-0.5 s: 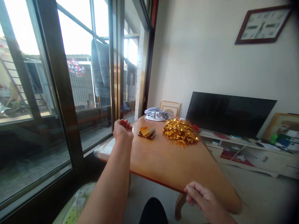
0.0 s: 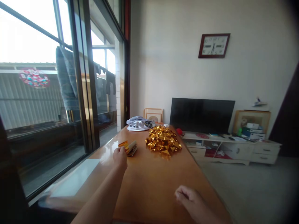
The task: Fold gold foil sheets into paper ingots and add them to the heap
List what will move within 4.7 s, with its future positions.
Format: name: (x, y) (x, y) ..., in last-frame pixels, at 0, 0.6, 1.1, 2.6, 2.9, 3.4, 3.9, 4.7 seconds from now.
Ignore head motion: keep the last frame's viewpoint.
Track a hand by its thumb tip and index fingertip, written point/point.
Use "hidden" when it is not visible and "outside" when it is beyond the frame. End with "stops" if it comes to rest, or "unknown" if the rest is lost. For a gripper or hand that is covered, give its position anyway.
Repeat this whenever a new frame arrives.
gold foil sheet with white back: hidden hidden hidden (128, 147) (127, 147) (134, 142) (151, 155) (154, 160)
left hand: (124, 148)/(125, 149) (127, 149)/(126, 150) (129, 150)/(128, 150) (125, 152)/(125, 150) (122, 150)/(121, 149) (130, 150)/(130, 149) (142, 159)/(144, 158) (133, 157)/(128, 151)
right hand: (177, 194)/(180, 202) (172, 163)/(171, 160) (167, 156)/(166, 155) (163, 159)/(162, 162) (164, 158)/(162, 161) (163, 158)/(162, 161) (160, 165)/(157, 156) (161, 167)/(164, 169)

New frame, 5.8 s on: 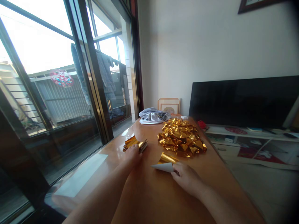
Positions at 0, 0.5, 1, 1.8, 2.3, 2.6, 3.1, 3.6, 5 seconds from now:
gold foil sheet with white back: (166, 163) (165, 164) (165, 164) (170, 164) (168, 159) (161, 159) (164, 168) (171, 170) (169, 168)
stack of gold foil sheets: (135, 144) (134, 148) (135, 151) stops
left hand: (142, 153)/(140, 149) (140, 154)/(142, 153) (146, 159)/(142, 158) (169, 168)/(169, 165) (159, 156)/(158, 157) (153, 152)/(151, 154) (156, 158)/(155, 157) (159, 156)/(158, 161) (162, 170)/(161, 167)
right hand: (174, 173)/(175, 177) (175, 173)/(176, 177) (175, 174)/(176, 177) (176, 171)/(175, 173) (184, 164)/(179, 159) (182, 163)/(180, 163) (180, 166)/(178, 160) (183, 163)/(180, 164) (177, 184)/(175, 184)

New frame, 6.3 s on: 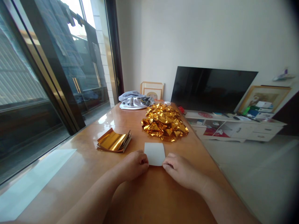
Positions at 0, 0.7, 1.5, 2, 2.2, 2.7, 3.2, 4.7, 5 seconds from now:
left hand: (146, 166)/(147, 169) (146, 163)/(143, 166) (146, 165)/(143, 166) (146, 165)/(143, 166) (145, 164)/(143, 166) (146, 164)/(143, 166) (149, 165)/(158, 167) (150, 168)/(161, 171) (146, 165)/(154, 164)
right hand: (165, 166)/(166, 171) (166, 163)/(168, 167) (166, 164)/(168, 167) (166, 165)/(168, 167) (166, 165)/(168, 167) (167, 165)/(168, 167) (168, 165)/(168, 166) (169, 172)/(161, 171) (170, 178)/(160, 176)

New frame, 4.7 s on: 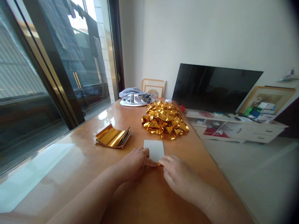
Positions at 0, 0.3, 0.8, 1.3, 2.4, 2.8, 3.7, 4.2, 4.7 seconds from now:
left hand: (148, 165)/(159, 169) (145, 163)/(153, 162) (141, 160)/(148, 162) (142, 160)/(143, 161) (142, 163)/(143, 162) (139, 162)/(142, 163) (143, 162)/(141, 161) (142, 161)/(140, 161) (144, 156)/(142, 157)
right hand: (167, 170)/(160, 169) (168, 176)/(158, 173) (167, 177)/(157, 174) (164, 175)/(153, 169) (159, 173)/(149, 170) (157, 172)/(145, 167) (161, 171)/(151, 168) (174, 166)/(169, 170) (167, 165)/(165, 167)

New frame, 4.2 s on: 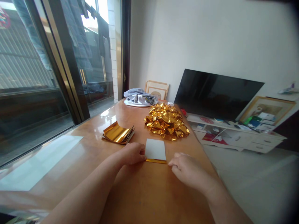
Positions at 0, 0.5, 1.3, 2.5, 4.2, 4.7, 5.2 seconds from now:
gold foil sheet with white back: (156, 151) (155, 151) (159, 144) (158, 149) stops
left hand: (144, 158)/(142, 157) (147, 153)/(144, 154) (155, 150)/(153, 150) (152, 159)/(154, 161) (147, 155)/(152, 154) (156, 161)/(161, 162) (159, 161)/(158, 162)
right hand: (174, 164)/(169, 168) (167, 163)/(166, 164) (163, 152)/(162, 154) (165, 159)/(164, 163) (165, 159)/(165, 158) (166, 159)/(165, 158) (170, 158)/(169, 157)

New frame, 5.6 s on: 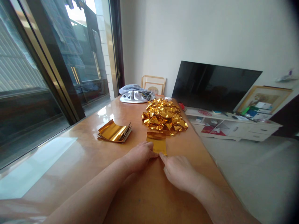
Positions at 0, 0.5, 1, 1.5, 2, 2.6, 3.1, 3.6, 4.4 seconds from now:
left hand: (159, 158)/(158, 157) (158, 156)/(155, 156) (155, 159)/(159, 159) (150, 156)/(154, 158) (146, 154)/(150, 155) (142, 150)/(145, 151) (145, 150)/(148, 151) stops
right hand: (168, 166)/(160, 156) (174, 169)/(168, 161) (165, 164)/(159, 160) (156, 164)/(159, 158) (151, 166)/(155, 154) (142, 170)/(149, 153) (143, 173)/(149, 153) (143, 172)/(151, 153) (165, 163)/(169, 159)

